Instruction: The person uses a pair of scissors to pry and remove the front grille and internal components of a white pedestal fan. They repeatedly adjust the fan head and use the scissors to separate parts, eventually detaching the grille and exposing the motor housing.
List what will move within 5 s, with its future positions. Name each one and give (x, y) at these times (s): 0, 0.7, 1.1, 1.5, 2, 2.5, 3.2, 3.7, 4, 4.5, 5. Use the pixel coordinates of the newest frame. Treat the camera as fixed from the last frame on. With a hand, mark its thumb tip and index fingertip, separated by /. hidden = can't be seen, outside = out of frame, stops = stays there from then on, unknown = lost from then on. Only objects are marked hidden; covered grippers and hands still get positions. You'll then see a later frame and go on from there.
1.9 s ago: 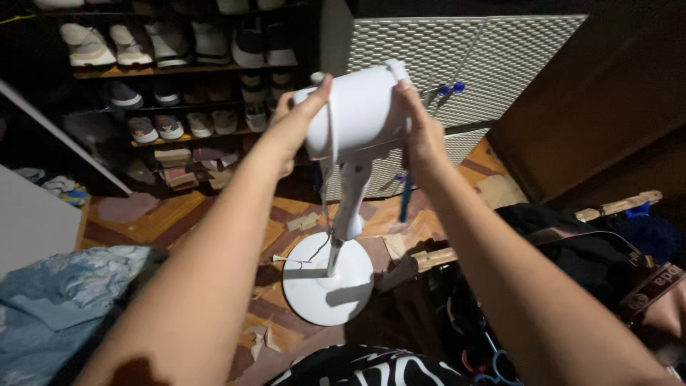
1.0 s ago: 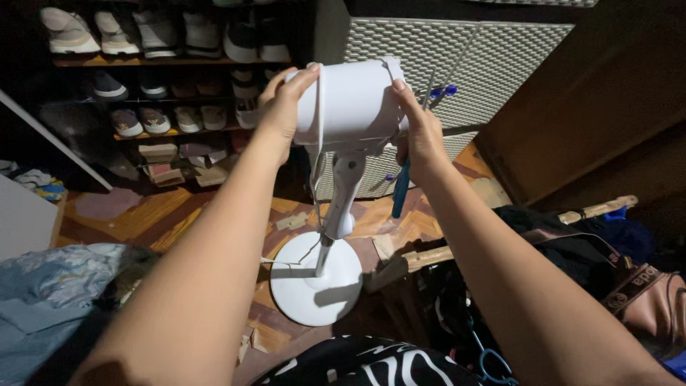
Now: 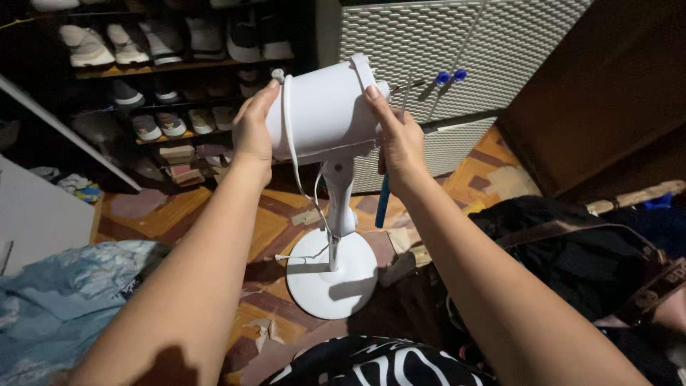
white pedestal fan: (328, 122) (335, 120) (329, 127) (330, 125) (356, 135) (360, 126) (379, 136) (376, 140) (378, 138) (379, 139) (380, 144)
blue-handled scissors: (387, 180) (405, 180) (403, 171) (409, 164) (410, 166) (425, 166) (537, 91) (509, 71) (510, 68) (510, 52) (518, 32)
left hand: (270, 83)/(283, 91) (274, 81)/(289, 89) (268, 91)/(295, 97) (266, 88)/(290, 91) (345, 88)/(340, 65) (365, 75)/(359, 66) (389, 96)/(365, 68) (384, 103)/(360, 72) (390, 103)/(363, 72) (386, 107)/(367, 75) (394, 121)/(375, 76)
right hand: (375, 94)/(376, 116) (393, 102)/(383, 109) (389, 91)/(373, 107) (388, 95)/(390, 111) (389, 98)/(387, 107) (419, 89)/(402, 109) (429, 76)/(430, 64) (410, 77)/(406, 68) (411, 73)/(408, 65) (413, 67)/(406, 63) (415, 70)/(413, 56)

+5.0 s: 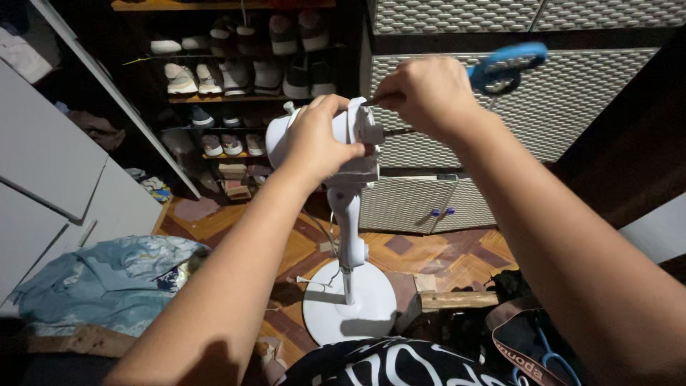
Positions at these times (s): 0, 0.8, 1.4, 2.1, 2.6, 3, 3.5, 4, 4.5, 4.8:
white pedestal fan: (347, 167) (345, 166) (346, 165) (348, 165) (339, 144) (335, 138) (336, 134) (329, 135) stops
blue-handled scissors: (474, 77) (471, 102) (469, 97) (463, 79) (436, 192) (395, 209) (392, 217) (389, 214) (381, 220) (379, 223)
left hand: (362, 148)/(347, 108) (361, 150)/(343, 108) (363, 147)/(345, 104) (361, 147)/(348, 105) (355, 172)/(339, 90) (348, 166)/(345, 89) (344, 161)/(346, 94) (333, 162)/(340, 91) (324, 166)/(337, 92) (323, 169)/(335, 95)
right hand: (380, 105)/(379, 93) (377, 110)/(371, 100) (375, 103)/(375, 94) (375, 98)/(372, 92) (394, 109)/(403, 118) (343, 140)/(351, 155) (353, 139)/(354, 145) (342, 136)/(353, 135) (342, 136)/(347, 149) (340, 139)/(345, 146)

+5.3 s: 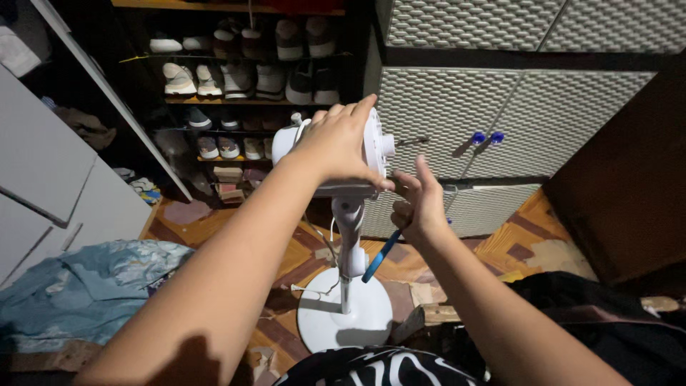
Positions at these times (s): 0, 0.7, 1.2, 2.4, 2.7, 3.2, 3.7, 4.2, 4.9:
white pedestal fan: (343, 184) (367, 165) (369, 169) (371, 169) (370, 170) (369, 165) (362, 154) (335, 164) (332, 162)
blue-handled scissors: (394, 238) (400, 231) (405, 234) (412, 242) (411, 243) (418, 232) (437, 239) (402, 220) (398, 216)
left hand: (383, 189)/(368, 93) (384, 197)/(380, 111) (396, 206)/(387, 113) (396, 201)/(386, 116) (399, 202)/(387, 116) (403, 191)/(379, 117) (366, 173)/(363, 103) (307, 147)/(295, 120) (296, 151)/(294, 116)
right hand: (421, 161)/(394, 173) (393, 173)/(397, 181) (399, 174)/(388, 173) (402, 174)/(389, 173) (401, 174)/(388, 173) (405, 175)/(389, 160) (383, 164)/(381, 162) (373, 154)/(383, 171) (381, 159)/(388, 169)

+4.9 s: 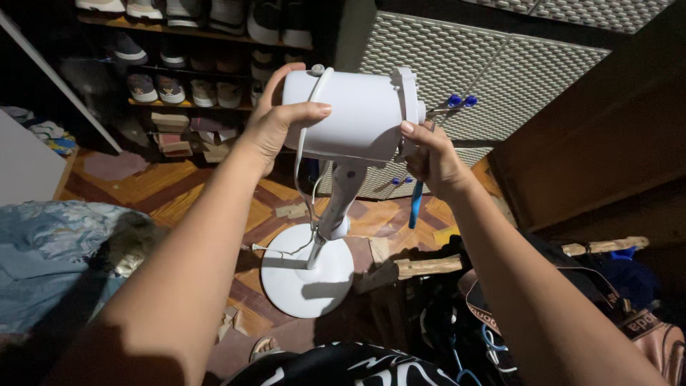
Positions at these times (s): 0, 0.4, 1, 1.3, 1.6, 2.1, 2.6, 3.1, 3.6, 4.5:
white pedestal fan: (352, 127) (354, 129) (401, 124) (394, 120) (382, 115) (364, 111) (362, 118) (372, 123) (376, 129) (424, 131)
blue-handled scissors: (419, 188) (420, 193) (448, 209) (457, 207) (451, 200) (449, 209) (430, 190) (443, 196) (442, 208) (465, 201)
left hand: (321, 113)/(305, 66) (306, 80)/(306, 68) (361, 64)/(365, 66) (333, 86)/(371, 107) (322, 85)/(360, 96) (278, 74)/(326, 78) (318, 83)/(323, 93) (328, 89)/(322, 98) (327, 99)/(282, 101) (439, 113)/(442, 79)
right hand: (406, 126)/(408, 136) (414, 127)/(416, 142) (467, 123)/(446, 135) (456, 113)/(437, 133) (446, 106)/(427, 128) (432, 130)/(422, 123) (410, 119)/(394, 129) (422, 126)/(405, 122) (419, 137)/(410, 121) (452, 143)/(433, 126)

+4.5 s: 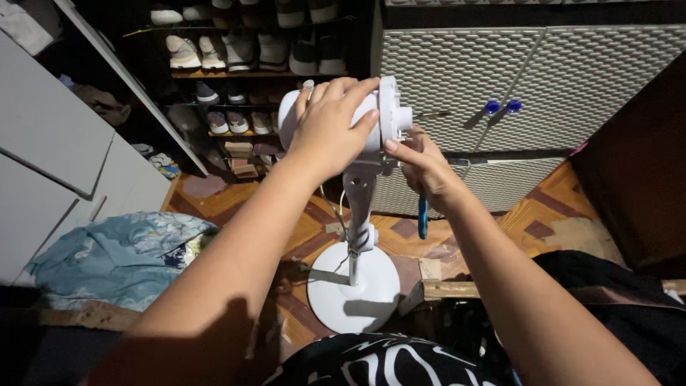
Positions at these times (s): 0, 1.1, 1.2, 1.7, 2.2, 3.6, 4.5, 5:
white pedestal fan: (367, 134) (357, 140) (356, 139) (359, 142) (363, 127) (355, 143) (360, 146) (371, 148)
blue-handled scissors: (422, 204) (401, 219) (398, 213) (388, 208) (415, 207) (418, 177) (447, 139) (466, 164)
left hand: (374, 115)/(375, 82) (370, 87)/(351, 92) (371, 87)/(351, 92) (376, 94)/(356, 96) (394, 139)/(360, 79) (385, 176)/(368, 96) (377, 186)/(367, 95) (385, 192)/(379, 97)
right hand: (390, 143)/(391, 130) (397, 158)/(380, 147) (391, 145)/(387, 151) (387, 142)/(390, 152) (397, 137)/(403, 151) (387, 109)/(372, 109) (433, 113)/(421, 111) (408, 130)/(404, 144)

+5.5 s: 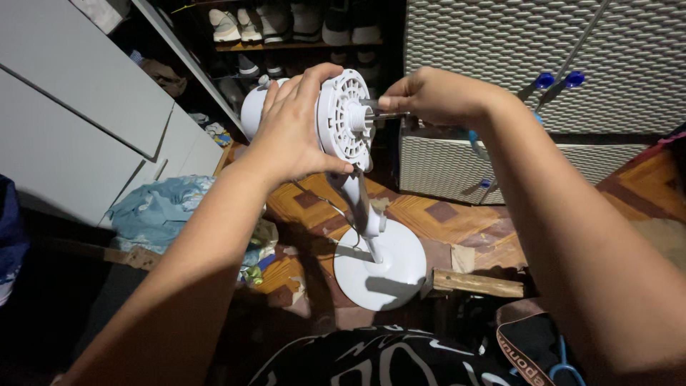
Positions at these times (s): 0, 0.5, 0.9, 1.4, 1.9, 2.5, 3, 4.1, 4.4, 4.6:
white pedestal fan: (328, 127) (322, 120) (317, 119) (319, 119) (322, 115) (317, 97) (321, 94) (317, 107) (329, 116) (329, 116)
blue-handled scissors: (467, 129) (502, 91) (428, 160) (395, 165) (385, 178) (388, 183) (399, 174) (417, 208) (420, 189) (430, 180)
left hand: (348, 173)/(337, 72) (343, 170)/(330, 71) (336, 171)/(335, 64) (332, 167)/(325, 60) (332, 156)/(333, 56) (332, 139)/(323, 44) (330, 142)/(331, 40) (329, 150)/(315, 34) (414, 176)/(409, 161) (437, 164)/(418, 183)
right hand: (385, 106)/(383, 114) (384, 108)/(392, 98) (374, 94)/(377, 109) (365, 111)/(363, 110) (373, 114)/(370, 121) (360, 137)/(360, 108) (348, 146)/(367, 103) (382, 132)/(375, 143) (457, 111)/(434, 131) (462, 114)/(434, 127)

